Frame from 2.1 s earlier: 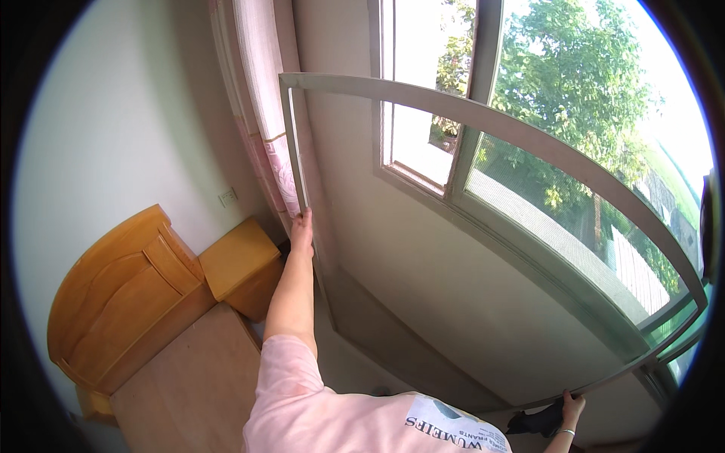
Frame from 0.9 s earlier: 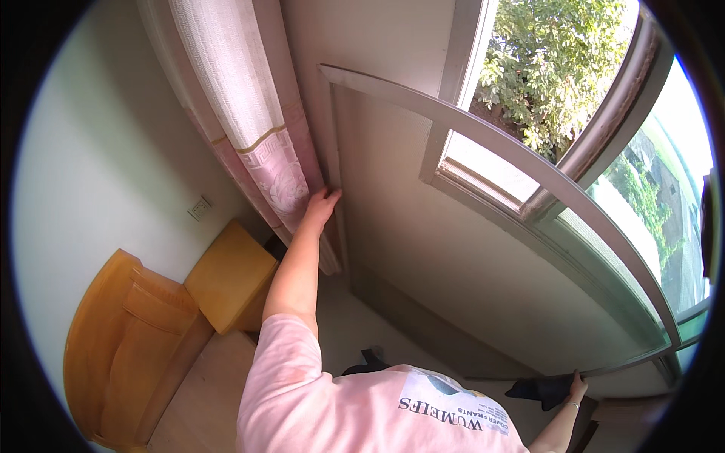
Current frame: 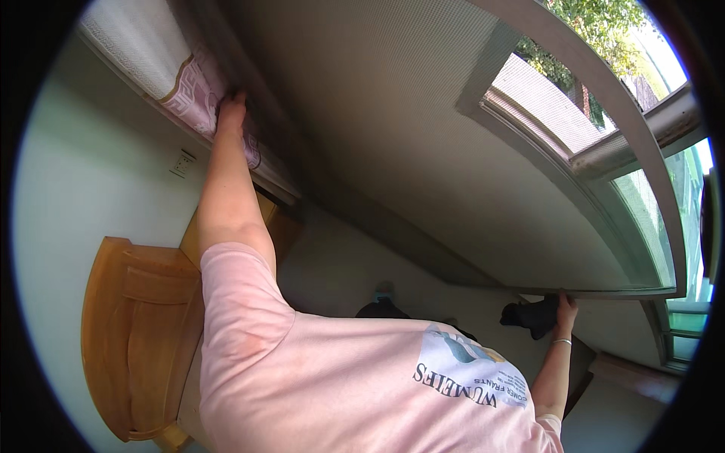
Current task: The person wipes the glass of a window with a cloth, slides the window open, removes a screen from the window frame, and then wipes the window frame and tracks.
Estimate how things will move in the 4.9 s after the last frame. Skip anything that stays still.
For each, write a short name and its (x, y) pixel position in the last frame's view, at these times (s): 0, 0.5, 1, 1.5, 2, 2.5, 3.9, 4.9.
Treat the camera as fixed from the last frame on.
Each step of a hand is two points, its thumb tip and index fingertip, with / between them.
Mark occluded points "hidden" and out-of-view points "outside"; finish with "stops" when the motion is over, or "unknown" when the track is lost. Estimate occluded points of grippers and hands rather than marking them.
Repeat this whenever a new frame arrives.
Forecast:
framed mesh window screen: (442, 170) (413, 147) (405, 140) (439, 158) (440, 166) (440, 169) (584, 327) hidden
dark cleaning cloth: (530, 316) (519, 306) (512, 291) (521, 291) (526, 298) (534, 271) (574, 403) outside
left hand: (242, 90)/(239, 90) (234, 87)/(229, 89) (278, 117)/(271, 120) (422, 224)/(414, 222) (442, 257)/(430, 244) (420, 256)/(409, 242) (636, 246)/(682, 262) unknown
right hand: (561, 291)/(560, 292) (547, 279)/(546, 280) (532, 262)/(533, 262) (524, 261)/(530, 257) (529, 264)/(534, 247) (545, 242)/(553, 225) (594, 385)/(597, 379) outside

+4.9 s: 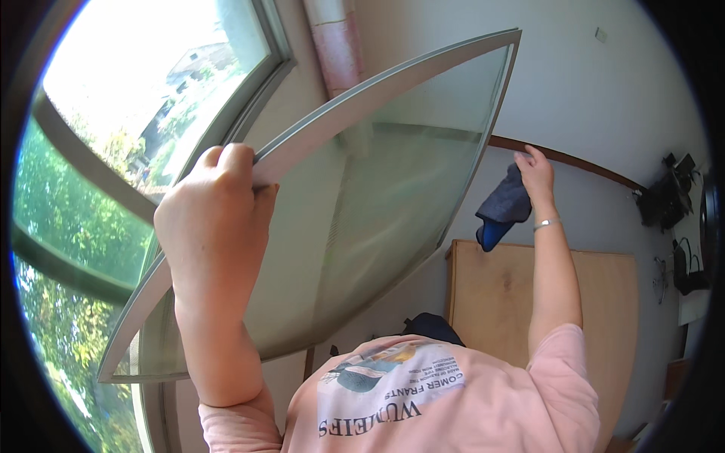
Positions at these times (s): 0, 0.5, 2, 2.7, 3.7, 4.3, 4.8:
framed mesh window screen: (340, 226) (384, 130) (443, 67) (374, 93) stops
dark cleaning cloth: (503, 207) (503, 282) (468, 238) (462, 219) (321, 160) (273, 212) (254, 229)
left hand: (258, 188)/(239, 182) (352, 55)/(342, 45) (419, 43)/(417, 37) (426, 86)/(430, 78) (311, 152)/(307, 151) (267, 203)/(254, 208) (248, 241)/(246, 245)
right hand: (513, 154)/(523, 148) (523, 251)/(526, 251) (472, 231)/(473, 234) (458, 209)/(459, 209) (338, 129)/(329, 134) (286, 205)/(277, 209) (254, 209)/(243, 211)

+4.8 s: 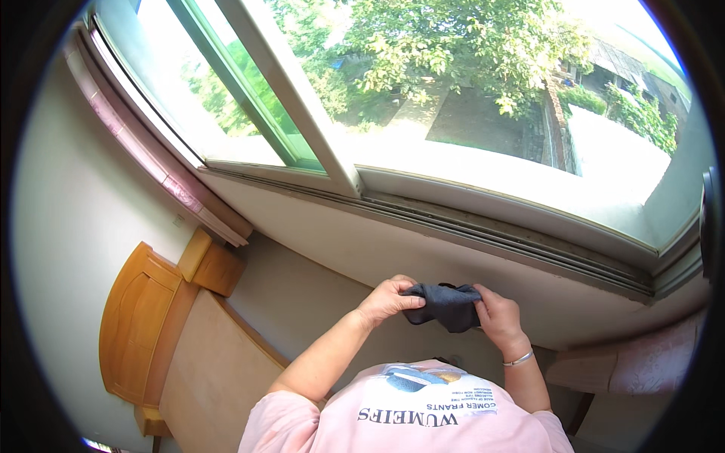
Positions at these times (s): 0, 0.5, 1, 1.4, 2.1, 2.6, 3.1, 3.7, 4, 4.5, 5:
dark cleaning cloth: (444, 306) (410, 294) (377, 203) (384, 212) (404, 210) (367, 184) (370, 175) outside outside (367, 234) (274, 199)
left hand: (423, 301)/(425, 292) (412, 273)/(419, 269) (334, 195)/(334, 185) (339, 195)/(340, 189) (329, 199)/(334, 198) (303, 194)/(305, 191) (305, 194)/(307, 192) (304, 204)/(307, 197) (305, 199)/(306, 197) (294, 197)/(295, 191) (262, 197)/(259, 184)
right hand: (476, 304)/(476, 286) (423, 294)/(434, 262) (398, 208)/(381, 173) (409, 209)/(398, 183) (415, 198)/(433, 189) (369, 192)/(377, 163) (370, 178)/(382, 150) unknown

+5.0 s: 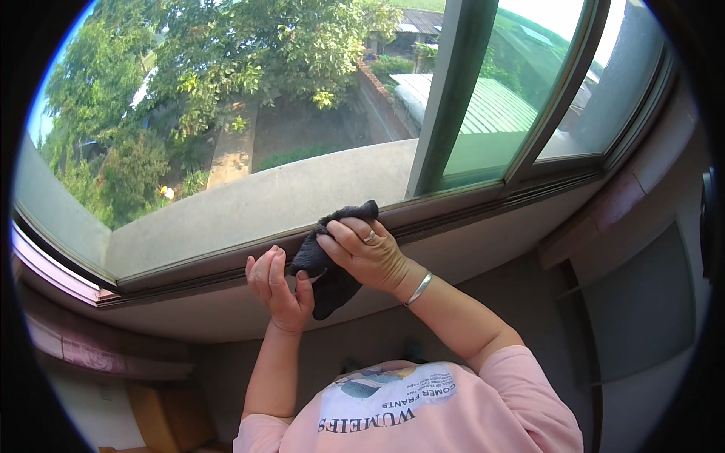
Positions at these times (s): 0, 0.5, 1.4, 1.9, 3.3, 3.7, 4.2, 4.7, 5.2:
dark cleaning cloth: (325, 258) (472, 207) (159, 300) (169, 299) (179, 293) (177, 292) (173, 291) stops
sliding glass window sash: (244, 96) (244, 96) (58, 214) (51, 230) stops
left hand: (297, 270)/(283, 252) (285, 279)/(265, 262) (121, 292)/(113, 278) (144, 287)/(132, 277) (145, 295)/(137, 292) (145, 292)/(139, 293) (142, 294)/(137, 293) (150, 301)/(150, 296) (144, 292)/(140, 291)
right hand: (344, 250)/(329, 234) (464, 207)/(472, 187) (167, 299)/(148, 290) (182, 297)/(163, 293) (190, 295)/(168, 285) (188, 293)/(167, 284) stops

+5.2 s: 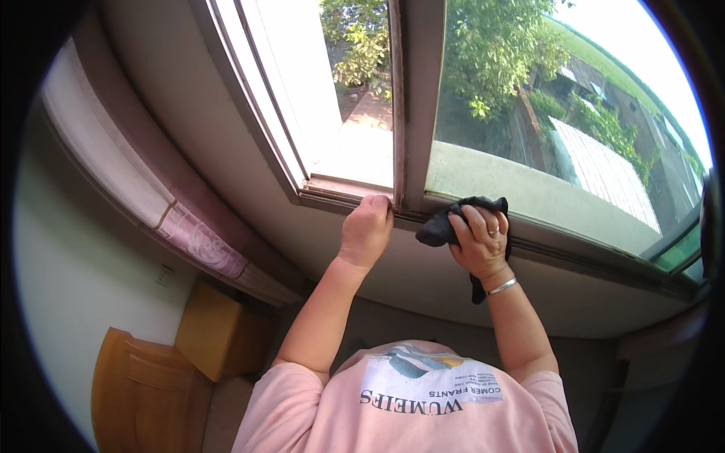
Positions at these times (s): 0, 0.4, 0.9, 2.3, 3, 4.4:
left hand: (388, 210)/(383, 207) (413, 162)/(403, 158) (410, 158)/(402, 154) outside outside unknown

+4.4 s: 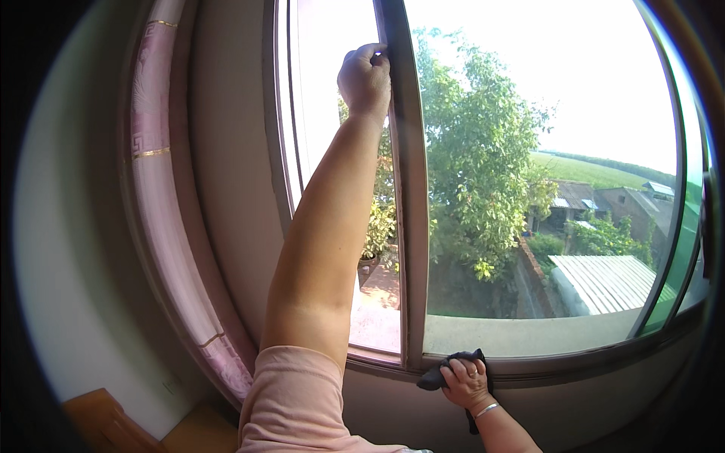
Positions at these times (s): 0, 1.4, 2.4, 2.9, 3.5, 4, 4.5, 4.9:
left hand: (380, 58)/(382, 51) (386, 130)/(386, 120) (396, 207)/(394, 197) (406, 296)/(403, 293) (407, 273)/(402, 271) (407, 278)/(402, 274) (396, 306)/(388, 296) (408, 315)/(401, 311)

